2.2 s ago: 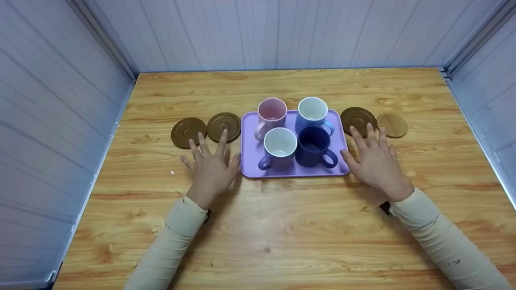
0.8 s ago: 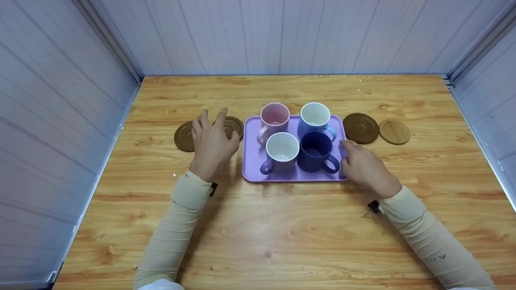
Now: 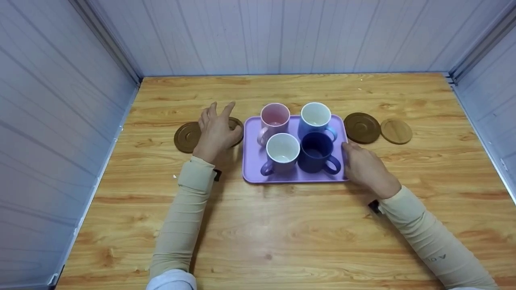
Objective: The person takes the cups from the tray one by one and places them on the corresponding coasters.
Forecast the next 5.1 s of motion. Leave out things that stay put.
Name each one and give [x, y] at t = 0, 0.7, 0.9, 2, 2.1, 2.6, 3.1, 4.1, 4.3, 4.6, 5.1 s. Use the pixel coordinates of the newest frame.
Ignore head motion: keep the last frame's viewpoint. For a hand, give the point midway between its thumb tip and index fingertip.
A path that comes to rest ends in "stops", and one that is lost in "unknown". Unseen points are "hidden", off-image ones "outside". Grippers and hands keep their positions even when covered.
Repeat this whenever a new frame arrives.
dark brown round coaster: [227, 131] [228, 131] [227, 131] [227, 129] [227, 128] [227, 123] [226, 116] [232, 105] [234, 104] [238, 101] [244, 99]
left hand: [234, 114] [236, 128] [237, 128] [236, 125] [236, 124] [235, 117] [233, 112] [239, 101] [240, 100] [244, 98] [251, 96]

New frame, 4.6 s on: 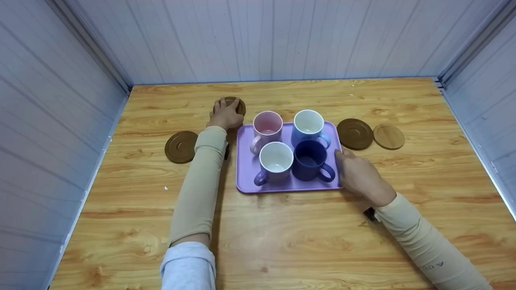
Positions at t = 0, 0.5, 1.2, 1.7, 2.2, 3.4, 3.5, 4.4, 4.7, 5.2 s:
dark brown round coaster: [230, 110] [236, 107] [246, 107] stops
left hand: [236, 106] [243, 104] [257, 104] [258, 105] [247, 99] [229, 117] [231, 120] [238, 147] [240, 152] [240, 155]

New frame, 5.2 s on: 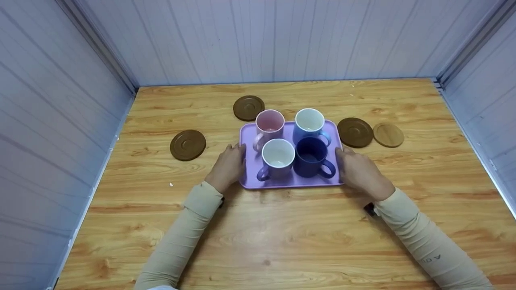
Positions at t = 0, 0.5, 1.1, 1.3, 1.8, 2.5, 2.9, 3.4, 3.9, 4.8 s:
dark brown round coaster: [355, 133] [355, 133] [355, 133] [355, 133] [355, 133] [355, 133] [355, 131] [354, 130] [354, 127] [350, 116]
right hand: [333, 155] [334, 155] [337, 153] [342, 143] [353, 117] [347, 123] [343, 129] [343, 128] [343, 124] [340, 112]

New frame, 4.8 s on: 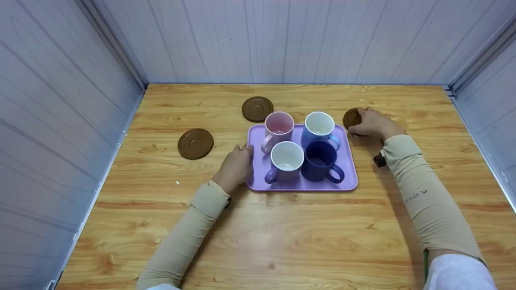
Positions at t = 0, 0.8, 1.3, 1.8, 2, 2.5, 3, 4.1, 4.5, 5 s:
dark brown round coaster: [360, 121] [349, 112] [343, 108] [336, 107] stops
right hand: [350, 116] [343, 108] [336, 104] [328, 103] [326, 103] [327, 103] [332, 98] [349, 122] [347, 144] [342, 151]

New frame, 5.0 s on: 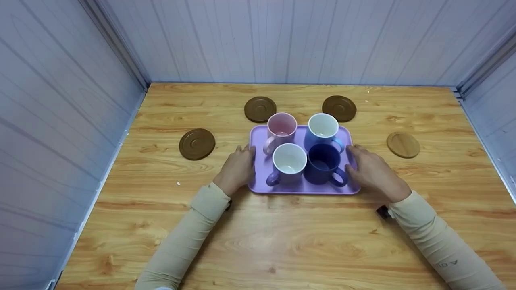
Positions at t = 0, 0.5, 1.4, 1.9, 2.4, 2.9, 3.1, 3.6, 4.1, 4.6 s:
left hand: [251, 155] [251, 154] [251, 155] [250, 146] [232, 134] [212, 127] [208, 127] [205, 132] stops

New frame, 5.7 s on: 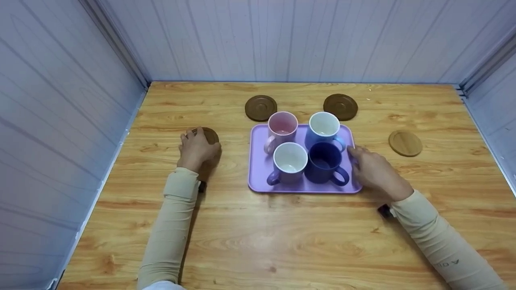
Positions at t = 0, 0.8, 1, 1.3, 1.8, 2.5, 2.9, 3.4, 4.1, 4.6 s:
dark brown round coaster: [202, 142] [215, 131] [215, 127] [214, 122] [213, 113] [212, 109] stops
left hand: [206, 133] [221, 125] [221, 121] [221, 115] [219, 106] [219, 102] [220, 102] [219, 92] [215, 82] [226, 106]

